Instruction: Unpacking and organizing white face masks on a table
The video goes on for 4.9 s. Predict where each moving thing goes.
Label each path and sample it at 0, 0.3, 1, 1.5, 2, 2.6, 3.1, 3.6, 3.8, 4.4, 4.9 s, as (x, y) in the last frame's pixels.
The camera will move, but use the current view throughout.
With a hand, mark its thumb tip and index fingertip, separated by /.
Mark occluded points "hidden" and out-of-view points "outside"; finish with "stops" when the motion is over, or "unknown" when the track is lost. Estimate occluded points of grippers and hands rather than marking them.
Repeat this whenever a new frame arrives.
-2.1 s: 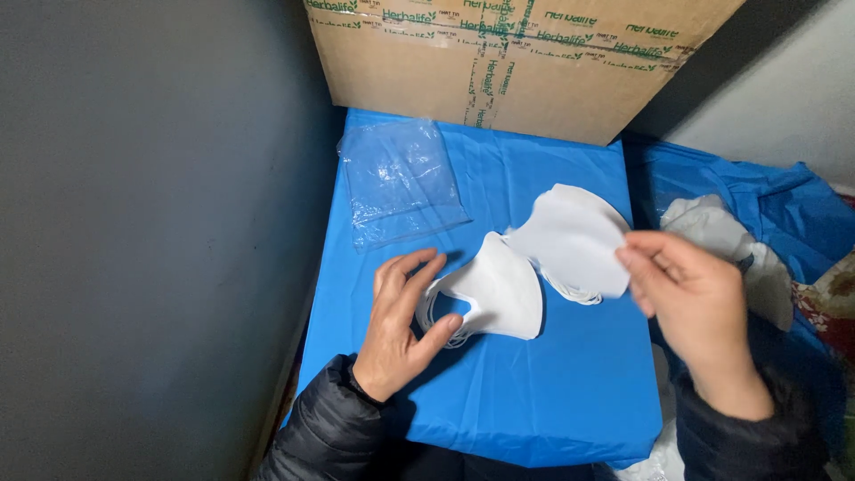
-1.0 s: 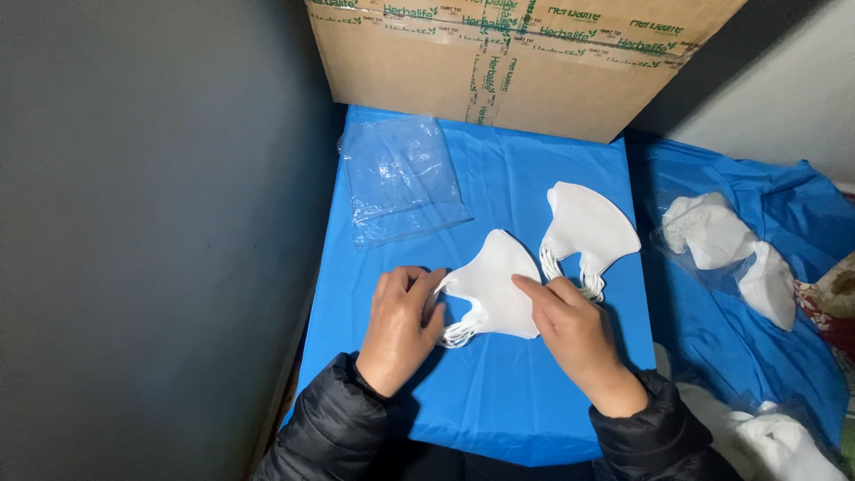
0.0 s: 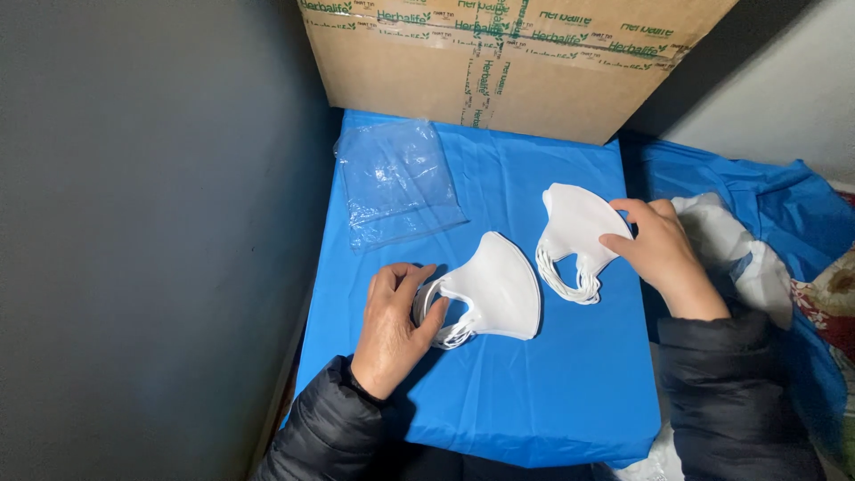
white face mask: (584, 223) (584, 223) (588, 224) (504, 277) (498, 284) (498, 288) (498, 288) (498, 288) (498, 288) (498, 288) hidden
white face mask: hidden hidden hidden (583, 224) (583, 224) (583, 224) (583, 224) (582, 223) (583, 224) (559, 242) (505, 281)
left hand: (445, 301)/(433, 266) (445, 302)/(434, 267) (450, 306)/(444, 269) (441, 304)/(430, 254) (434, 296)/(435, 267) (444, 302)/(435, 265) (449, 304)/(436, 263) (449, 304)/(436, 263) (449, 305)/(436, 263) (448, 327)/(427, 251) (429, 297)/(435, 263)
right hand: (605, 237)/(613, 203) (606, 240)/(613, 208) (616, 251)/(603, 215) (544, 302)/(536, 272) (529, 297)/(514, 278) (593, 257)/(596, 237) (601, 238)/(610, 206) (603, 238)/(612, 203) (602, 238)/(611, 213) (603, 269)/(603, 241) (546, 298)/(550, 261)

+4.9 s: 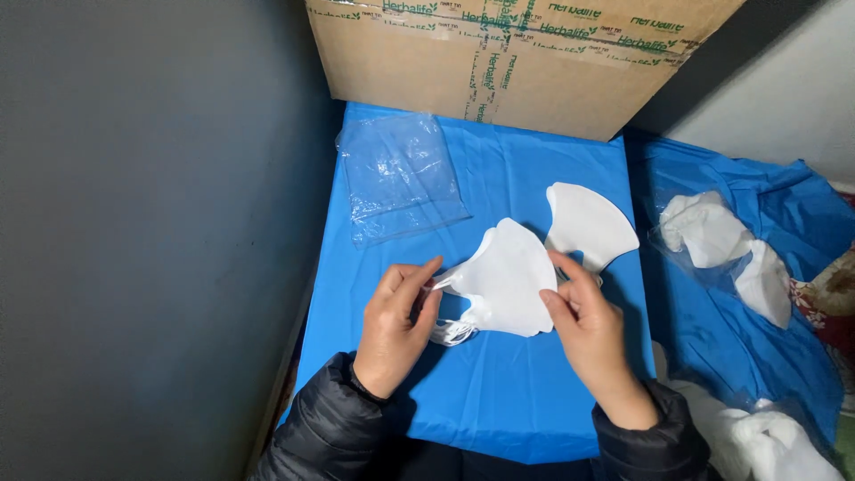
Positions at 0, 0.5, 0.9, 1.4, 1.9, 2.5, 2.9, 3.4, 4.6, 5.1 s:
white face mask: (590, 223) (590, 223) (590, 223) (590, 223) (589, 219) (582, 218) (583, 219) (595, 234) (502, 280) (507, 281)
left hand: (433, 292)/(439, 258) (430, 299)/(440, 269) (448, 299)/(440, 264) (450, 300)/(440, 262) (447, 298)/(442, 265) (447, 300)/(442, 264) (449, 301)/(443, 263) (462, 316)/(442, 249) (436, 296)/(440, 269) (450, 296)/(437, 258)
right hand: (550, 294)/(554, 257) (531, 298)/(519, 276) (602, 253)/(609, 229) (604, 240)/(615, 203) (606, 239)/(618, 196) (611, 229)/(617, 208) (613, 227)/(619, 208) (644, 250)/(656, 227) (544, 291)/(530, 276) (608, 234)/(630, 193)

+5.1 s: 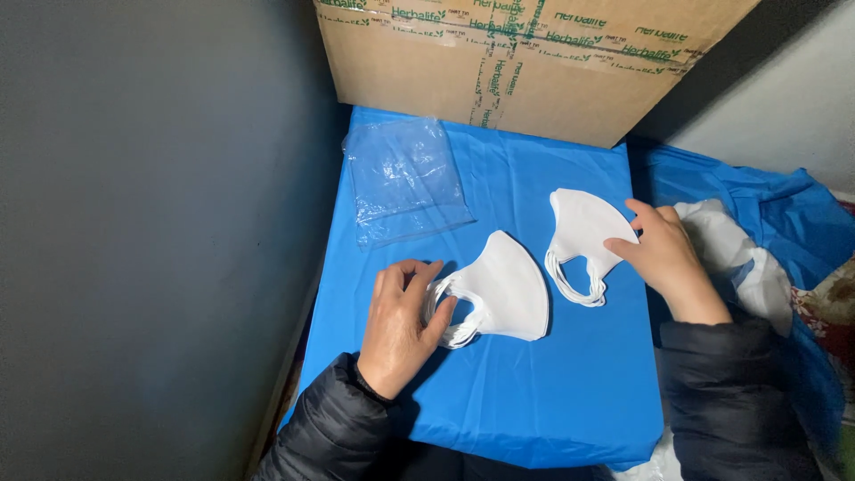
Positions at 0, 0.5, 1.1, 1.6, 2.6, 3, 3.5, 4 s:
white face mask: (589, 227) (589, 226) (538, 268) (510, 282) stops
left hand: (452, 300)/(439, 262) (451, 300)/(440, 264) (454, 345)/(432, 247) (439, 299)/(442, 259) (460, 305)/(447, 260) stops
right hand: (609, 241)/(631, 201) (608, 242)/(621, 221) (584, 305)/(595, 274) (548, 306)/(549, 266) (612, 233)/(627, 190) (610, 233)/(613, 204) (611, 237)/(617, 211) (606, 228)/(612, 227)

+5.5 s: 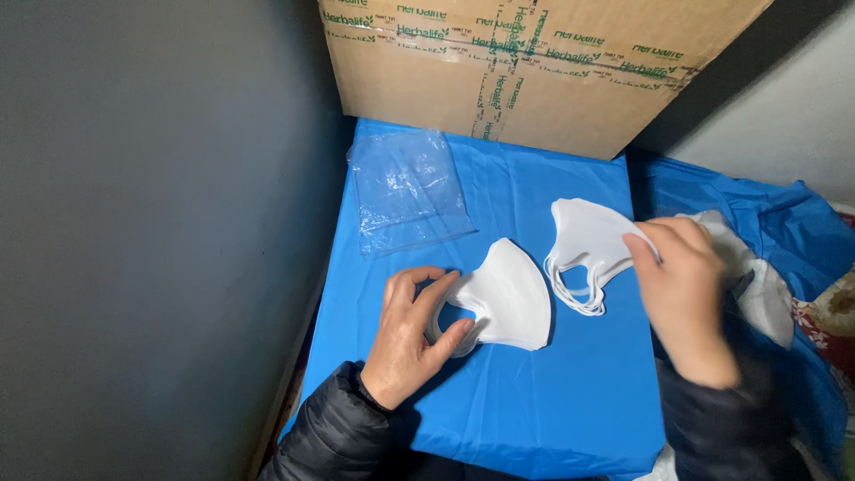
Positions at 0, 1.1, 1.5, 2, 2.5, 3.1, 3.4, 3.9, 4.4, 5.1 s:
white face mask: (598, 238) (510, 293) (512, 297) (512, 297) (512, 297) hidden hidden hidden hidden hidden
white face mask: hidden (591, 237) (591, 237) (590, 233) (573, 267) (515, 292) stops
left hand: (470, 321)/(458, 275) (439, 312)/(446, 281) (459, 311)/(445, 269) (459, 312)/(446, 270) (468, 343)/(441, 261) (443, 305)/(441, 266) (445, 308)/(444, 273) (451, 313)/(444, 275) stops
right hand: (632, 234)/(633, 231) (529, 305)/(524, 280) (611, 249)/(624, 208) (606, 248)/(620, 212) (619, 279)/(617, 259) (546, 300)/(551, 266) (538, 302)/(533, 278) (565, 287)/(564, 261) (605, 252)/(616, 205) (604, 248)/(609, 209)

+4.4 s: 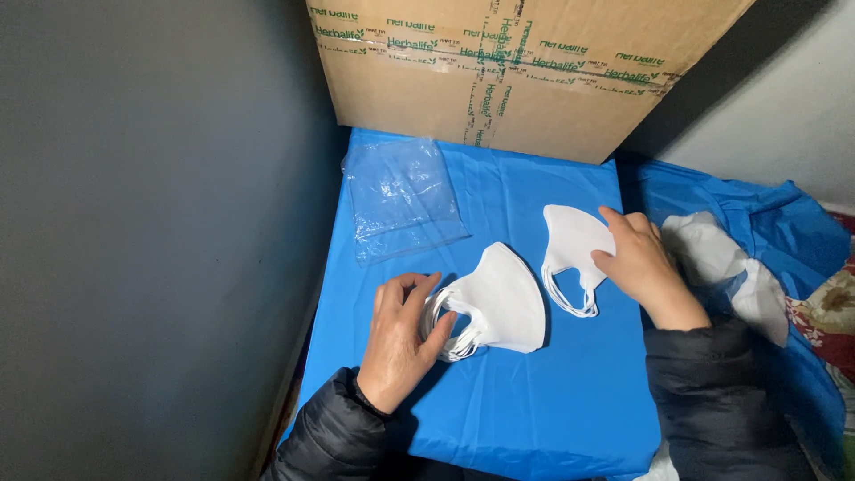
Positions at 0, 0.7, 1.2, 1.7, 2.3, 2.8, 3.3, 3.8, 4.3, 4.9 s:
white face mask: (576, 240) (578, 238) (574, 239) (577, 243) (575, 242) (578, 243) (600, 261) (509, 288) (503, 296) (504, 299)
left hand: (452, 314)/(439, 275) (451, 314)/(440, 276) (451, 315)/(441, 276) (450, 315)/(440, 275) (455, 317)/(444, 277) (455, 319)/(445, 277) (463, 333)/(446, 273) (440, 311)/(433, 268) (440, 319)/(440, 281) (446, 311)/(438, 274)
right hand: (596, 254)/(607, 207) (596, 250)/(600, 211) (598, 258)/(601, 209) (614, 236)/(607, 221) (614, 242)/(601, 232) (616, 234)/(609, 234) (646, 253)/(652, 250) (551, 295)/(551, 264) (534, 300)/(524, 276) (602, 250)/(622, 205)

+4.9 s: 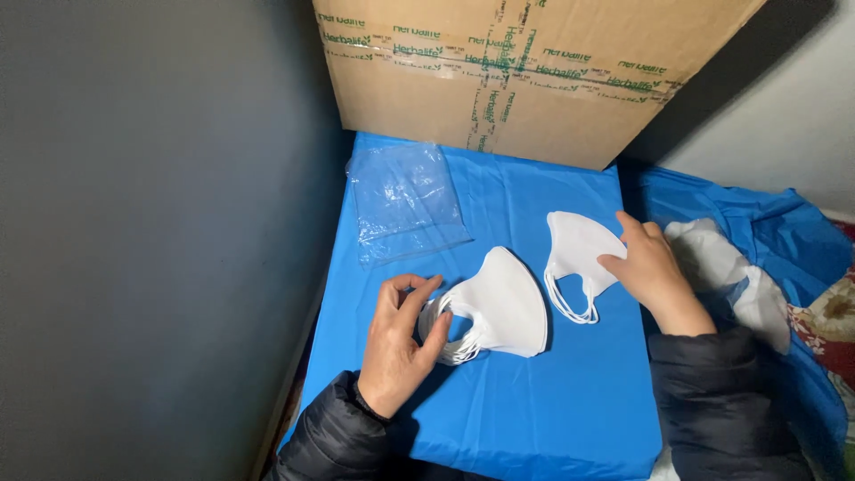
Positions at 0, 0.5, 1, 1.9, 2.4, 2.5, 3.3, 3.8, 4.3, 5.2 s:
white face mask: (583, 246) (582, 245) (570, 278) (505, 300) (506, 302) (506, 302) (506, 302) hidden hidden hidden
white face mask: hidden hidden (583, 243) (583, 243) (583, 243) (583, 243) (583, 244) (518, 307) (504, 296) (514, 312)
left hand: (448, 315)/(440, 278) (447, 316)/(442, 282) (461, 350)/(437, 271) (438, 316)/(441, 280) (454, 322)/(440, 278) (453, 319)/(438, 275) (453, 319)/(445, 279) (457, 350)/(430, 271) (439, 314)/(436, 276) (455, 317)/(434, 270)
right hand: (603, 257)/(623, 212) (608, 256)/(616, 236) (621, 296)/(619, 273) (535, 310)/(534, 280) (583, 279)/(576, 254) (598, 262)/(603, 231) (616, 240)/(618, 234) (566, 318)/(557, 279) (539, 308)/(540, 266) (526, 309)/(548, 263)

